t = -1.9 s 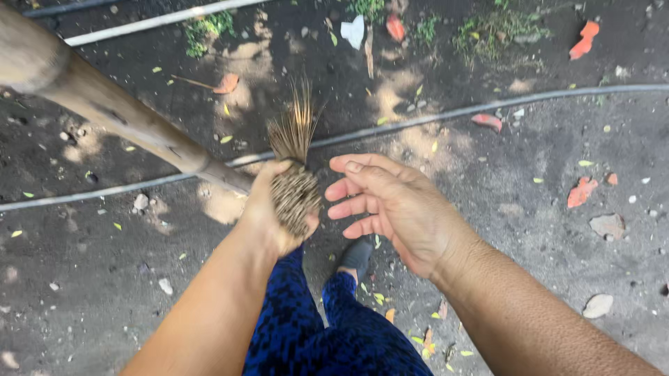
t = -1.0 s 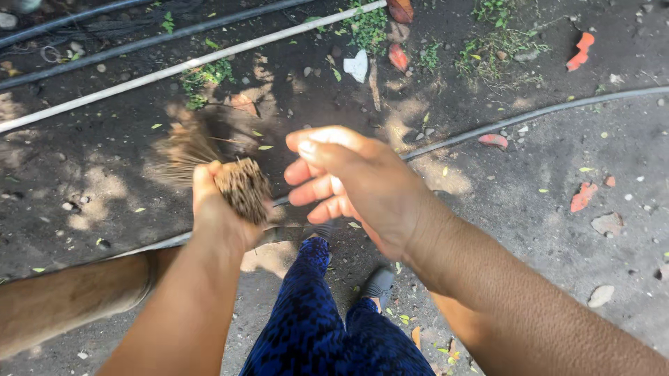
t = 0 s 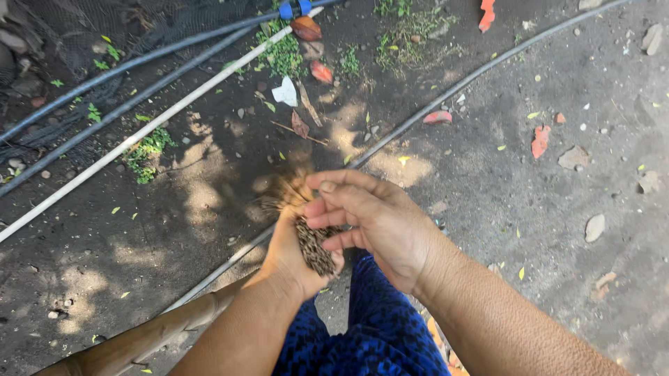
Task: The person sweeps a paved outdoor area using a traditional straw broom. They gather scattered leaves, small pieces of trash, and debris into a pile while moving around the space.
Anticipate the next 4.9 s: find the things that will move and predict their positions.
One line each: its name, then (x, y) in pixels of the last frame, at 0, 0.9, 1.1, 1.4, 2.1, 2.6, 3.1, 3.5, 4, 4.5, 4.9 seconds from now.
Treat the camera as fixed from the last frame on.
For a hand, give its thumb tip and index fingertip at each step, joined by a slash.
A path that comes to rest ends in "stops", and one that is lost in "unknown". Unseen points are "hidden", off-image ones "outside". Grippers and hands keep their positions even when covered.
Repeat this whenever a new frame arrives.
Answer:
straw broom: (308, 219) (424, 156) (376, 194) (468, 163) (448, 116) (385, 78) (339, 59) outside (417, 33) (476, 3) (560, 10)
orange-brown oval leaf: (306, 28) (306, 28) (306, 28) (306, 28) (306, 28) (306, 28) (306, 28) (351, 6) (401, 15) stops
left hand: (295, 204)/(314, 210) (407, 170)/(423, 183) (373, 191)/(393, 198) (459, 154)/(484, 161) (440, 115)/(454, 129) (385, 69)/(402, 81) (342, 51)/(349, 72) outside (417, 29)/(431, 44) outside/(483, 11) (547, 16)/(556, 38)
right hand: (328, 188)/(308, 186) (541, 110)/(498, 118) (541, 110)/(497, 118) (556, 116)/(513, 123) (576, 94)/(533, 103) (571, 20)/(523, 37) outside outside outside outside outside

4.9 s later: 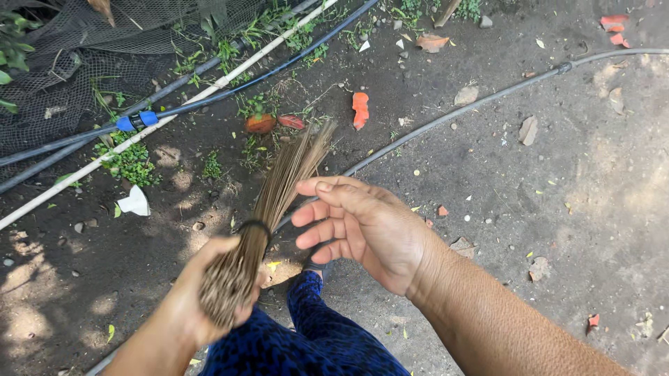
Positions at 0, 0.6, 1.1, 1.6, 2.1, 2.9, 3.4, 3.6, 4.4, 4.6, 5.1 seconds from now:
straw broom: (259, 222) (316, 256) (311, 193) (273, 181) (342, 157) (355, 171) (405, 214) (423, 204) (408, 78) (406, 68) (400, 3)
bright red-orange torn leaf: (360, 110) (360, 110) (360, 110) (360, 110) (360, 110) (384, 118) (391, 115) stops
orange-brown oval leaf: (259, 123) (259, 123) (259, 123) (294, 108) (328, 94) (363, 83) stops
small red leaf: (292, 122) (292, 122) (292, 122) (292, 122) (292, 122) (292, 122) (292, 122) (292, 122) (292, 122) (292, 122) (384, 97)
left hand: (232, 239)/(254, 255) (306, 227)/(328, 246) (321, 195)/(336, 208) (268, 193)/(281, 206) (330, 163)/(344, 179) (338, 170)/(350, 193) (404, 189)/(418, 216) (416, 183)/(429, 209) (409, 74)/(418, 96) (410, 65)/(423, 79) outside/(410, 14)
right hand: (326, 184)/(300, 191) (356, 189)/(325, 194) (383, 187)/(351, 190) (393, 164)/(364, 167) (412, 154)/(386, 161) (451, 168)/(418, 170) (461, 173)/(428, 170) (496, 169)/(456, 161) (520, 72)/(486, 70) (514, 33)/(481, 33) outside

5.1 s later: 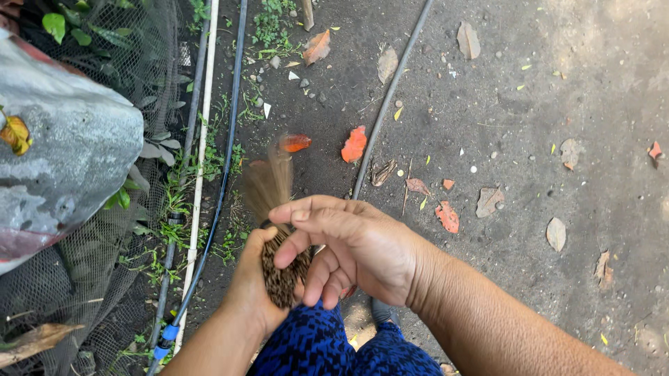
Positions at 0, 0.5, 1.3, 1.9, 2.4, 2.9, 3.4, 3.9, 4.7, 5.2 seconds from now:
straw broom: (277, 230) (315, 153) (308, 132) (332, 140) (421, 91) (449, 50) (487, 19) outside outside outside
orange-brown oval leaf: (294, 143) (377, 73) (409, 51) (409, 51) (409, 51) (409, 51) (462, 10) (446, 21) stops
small red leaf: (316, 132) (374, 90) (379, 74) (379, 74) (379, 74) (379, 74) outside outside stops
pale orange dry leaf: (317, 47) (317, 47) (317, 47) (317, 47) (317, 47) (317, 47) (317, 47) (317, 47) (317, 47) outside
left hand: (270, 222)/(294, 236) (299, 162)/(327, 161) (298, 134)/(316, 149) (313, 143)/(332, 156) (406, 82)/(431, 97) (462, 29)/(486, 33) (489, 10)/(516, 26) outside/(512, 12) outside outside
right hand: (303, 212)/(276, 215) (358, 137)/(327, 149) (356, 108)/(334, 117) (404, 93)/(376, 99) (481, 59)/(443, 63) (527, 1)/(490, 17) outside outside outside outside

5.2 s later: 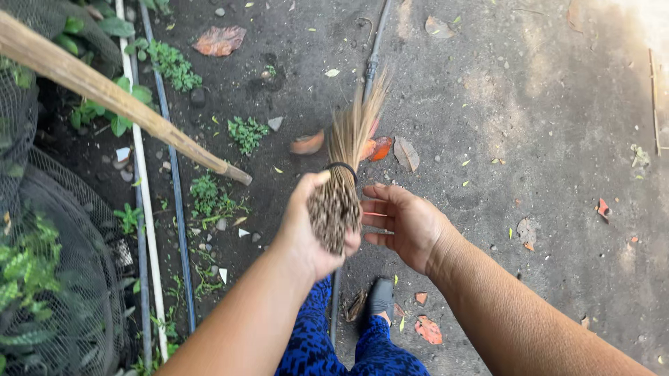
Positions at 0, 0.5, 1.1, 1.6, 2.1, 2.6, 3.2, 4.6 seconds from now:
straw broom: (342, 172) (364, 210) (458, 215) (468, 357) (481, 375) outside outside outside
pale orange dry leaf: (307, 143) (349, 119) stops
left hand: (320, 177)/(345, 191) (360, 186)/(381, 199) (455, 256)/(457, 272) (474, 368)/(469, 372) (498, 333)/(490, 332) outside outside outside
right hand: (383, 188)/(361, 192) (419, 206)/(396, 206) (479, 230)/(459, 222) outside/(484, 370) outside outside outside outside

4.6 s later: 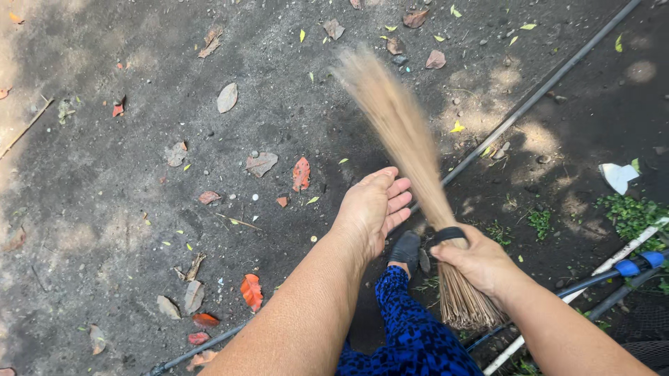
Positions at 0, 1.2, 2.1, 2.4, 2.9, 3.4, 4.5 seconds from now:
straw broom: (426, 188) (448, 207) (487, 146) (451, 139) (520, 61) outside outside
left hand: (388, 172)/(397, 170) (404, 173)/(414, 169) (424, 117)/(430, 113) (424, 95)/(433, 95) (422, 9)/(430, 19) outside outside
right hand: (433, 250)/(444, 234) (457, 258)/(476, 221) (467, 164)/(469, 176) (465, 136)/(459, 162) (496, 77)/(488, 94) outside/(496, 18) outside

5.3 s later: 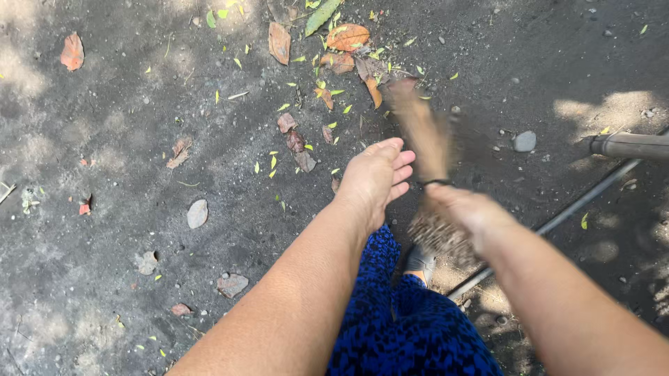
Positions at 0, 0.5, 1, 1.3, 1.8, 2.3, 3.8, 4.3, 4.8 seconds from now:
straw broom: (434, 172) (486, 129) (361, 118) (477, 58) outside (376, 11) outside outside outside
broad orange leaf: (347, 37) (347, 37) (347, 37) (347, 37) (325, 41) (303, 45) (218, 43) stops
long green leaf: (322, 15) (322, 15) (322, 15) (322, 15) (322, 15) (325, 0) outside stops
left hand: (394, 146)/(402, 143) (334, 126)/(347, 120) (324, 98)/(336, 94) (339, 50)/(351, 48) outside outside outside outside outside
right hand: (433, 188)/(429, 196) (482, 136)/(477, 155) (396, 126)/(389, 147) (473, 60)/(467, 80) outside/(411, 7) outside/(374, 21) outside outside outside

